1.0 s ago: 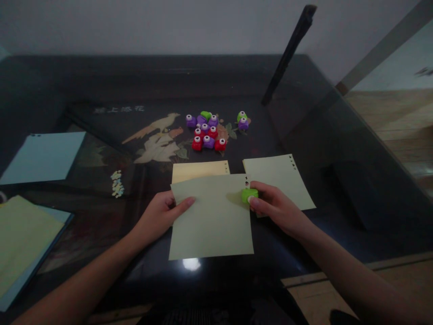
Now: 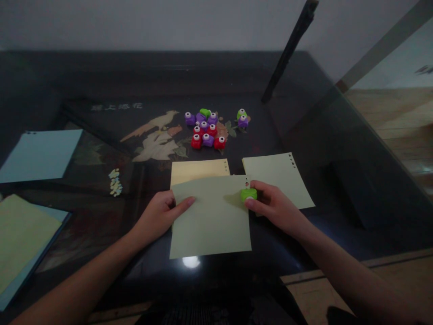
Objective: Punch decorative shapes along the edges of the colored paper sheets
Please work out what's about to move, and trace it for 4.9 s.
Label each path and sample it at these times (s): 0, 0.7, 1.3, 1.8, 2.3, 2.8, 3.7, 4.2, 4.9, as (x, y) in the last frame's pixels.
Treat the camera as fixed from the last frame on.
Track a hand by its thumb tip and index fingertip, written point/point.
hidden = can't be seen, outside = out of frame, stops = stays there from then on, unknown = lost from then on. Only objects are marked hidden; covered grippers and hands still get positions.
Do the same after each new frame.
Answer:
right hand: (240, 202)/(247, 199) (241, 199)/(245, 198) (241, 199)/(245, 198) (240, 199)/(245, 199) (241, 199)/(245, 199) (239, 199)/(243, 197) (240, 198)/(244, 199) (241, 196)/(245, 199) (239, 192)/(248, 197)

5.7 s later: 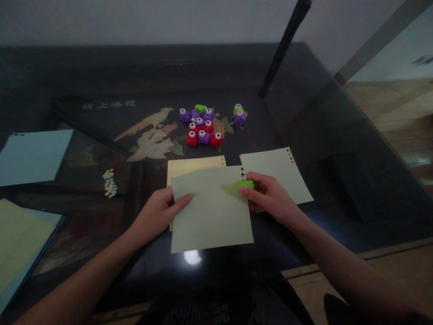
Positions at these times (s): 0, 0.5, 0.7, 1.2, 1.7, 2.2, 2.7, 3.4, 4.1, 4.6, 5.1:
lime green craft punch: (246, 186) (250, 183) (255, 179) (255, 175) (258, 125) (242, 127) (238, 123) stops
pale green paper sheet: (211, 208) (208, 205) (207, 204) (206, 207) (206, 205) (207, 205) (208, 206) (208, 202) (210, 198) (264, 173) (282, 178)
left hand: (195, 195)/(196, 199) (192, 193)/(193, 196) (191, 192)/(192, 194) (191, 192)/(192, 193) (189, 192)/(191, 191) (190, 192)/(193, 191) (191, 194)/(193, 194) (189, 191)/(193, 190) (176, 181)/(183, 179) (235, 154)/(238, 130) (250, 161)/(256, 152)
right hand: (236, 192)/(244, 192) (242, 189)/(241, 183) (247, 184)/(245, 178) (253, 180)/(250, 165) (257, 127)/(257, 123) (240, 127)/(246, 124) (239, 123)/(242, 119) (240, 179)/(239, 180) (240, 187)/(242, 175) (297, 162)/(292, 155) (305, 170)/(301, 161)

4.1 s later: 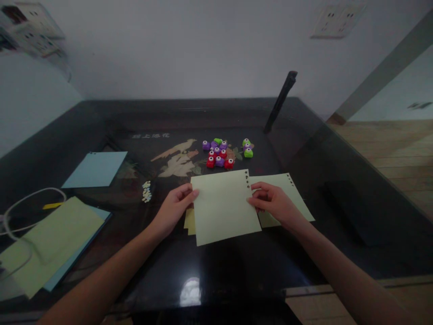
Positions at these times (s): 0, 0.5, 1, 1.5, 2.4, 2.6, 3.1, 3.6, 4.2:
pale green paper sheet: (224, 207) (268, 188) (285, 197) (280, 197) stops
left hand: (200, 191)/(204, 191) (243, 172)/(246, 157) (256, 182)/(260, 175) (254, 183)/(257, 177) stops
right hand: (247, 200)/(249, 192) (290, 182)/(288, 177) (303, 192)/(299, 185) (299, 193)/(295, 187) (301, 191)/(297, 184) (300, 191)/(297, 184) (297, 193)/(294, 184) (296, 195)/(292, 184) (312, 222)/(308, 206)

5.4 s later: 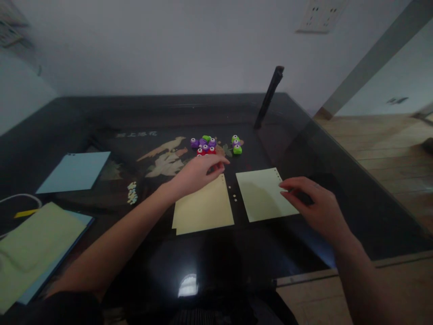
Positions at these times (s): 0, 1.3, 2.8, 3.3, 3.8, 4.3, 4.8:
purple craft punch: (202, 142) (202, 142) (202, 142) (202, 142) (202, 142) (210, 144) (220, 146)
left hand: (222, 170)/(230, 165) (185, 189)/(181, 185) (188, 190)/(186, 199) (189, 190)/(183, 201) (188, 189)/(187, 196) stops
right hand: (284, 193)/(281, 188) (223, 183)/(219, 175) (219, 187)/(220, 188) (219, 190)/(220, 192) (222, 149)/(223, 154) (199, 143)/(199, 139) (191, 143)/(194, 136)

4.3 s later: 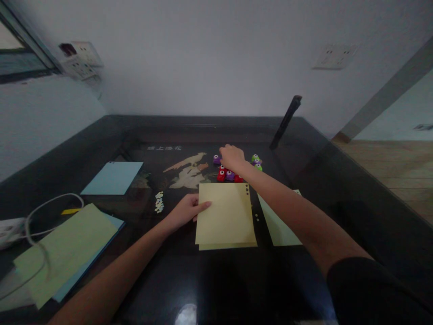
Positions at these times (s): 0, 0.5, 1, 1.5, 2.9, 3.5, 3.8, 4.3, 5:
yellow paper sheet: (225, 212) (226, 213) (225, 213) (229, 218) (229, 225) stops
purple craft punch: (235, 162) (245, 165) (258, 169) (272, 196) (266, 208) (266, 209) (262, 210) stops
left hand: (213, 204)/(211, 209) (213, 204)/(211, 209) (213, 204)/(210, 211) (217, 207)/(213, 214) (217, 214)/(213, 220) (218, 214)/(213, 221) (217, 215)/(213, 222) (217, 215)/(216, 221) (218, 215)/(217, 220)
right hand: (222, 159)/(221, 156) (214, 159)/(217, 153) (258, 168)/(255, 162) (274, 197)/(270, 189) (264, 207)/(259, 205) (263, 208)/(259, 205) (259, 212)/(257, 206) (255, 215)/(255, 207) (254, 215)/(254, 208)

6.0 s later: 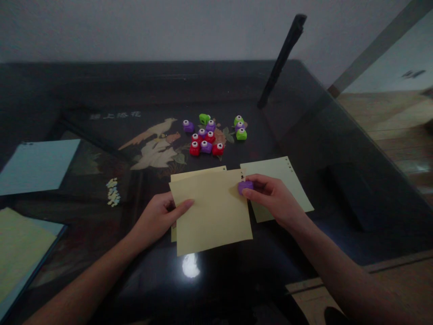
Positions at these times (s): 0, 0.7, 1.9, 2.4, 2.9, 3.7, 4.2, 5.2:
yellow paper sheet: (211, 210) (212, 211) (210, 208) (208, 204) stops
purple craft punch: (245, 187) (244, 187) (244, 187) (248, 184) (250, 180) (254, 156) (248, 143) (253, 128)
left hand: (194, 201)/(195, 205) (194, 202)/(193, 210) (195, 202)/(192, 207) (192, 200)/(188, 207) (192, 198)/(188, 204) (187, 199)/(188, 199) stops
right hand: (240, 192)/(239, 184) (240, 190)/(239, 184) (241, 192)/(239, 183) (245, 190)/(241, 180) (248, 182)/(245, 175) (253, 153)/(254, 147) (245, 141)/(251, 142) (253, 122)/(254, 123)

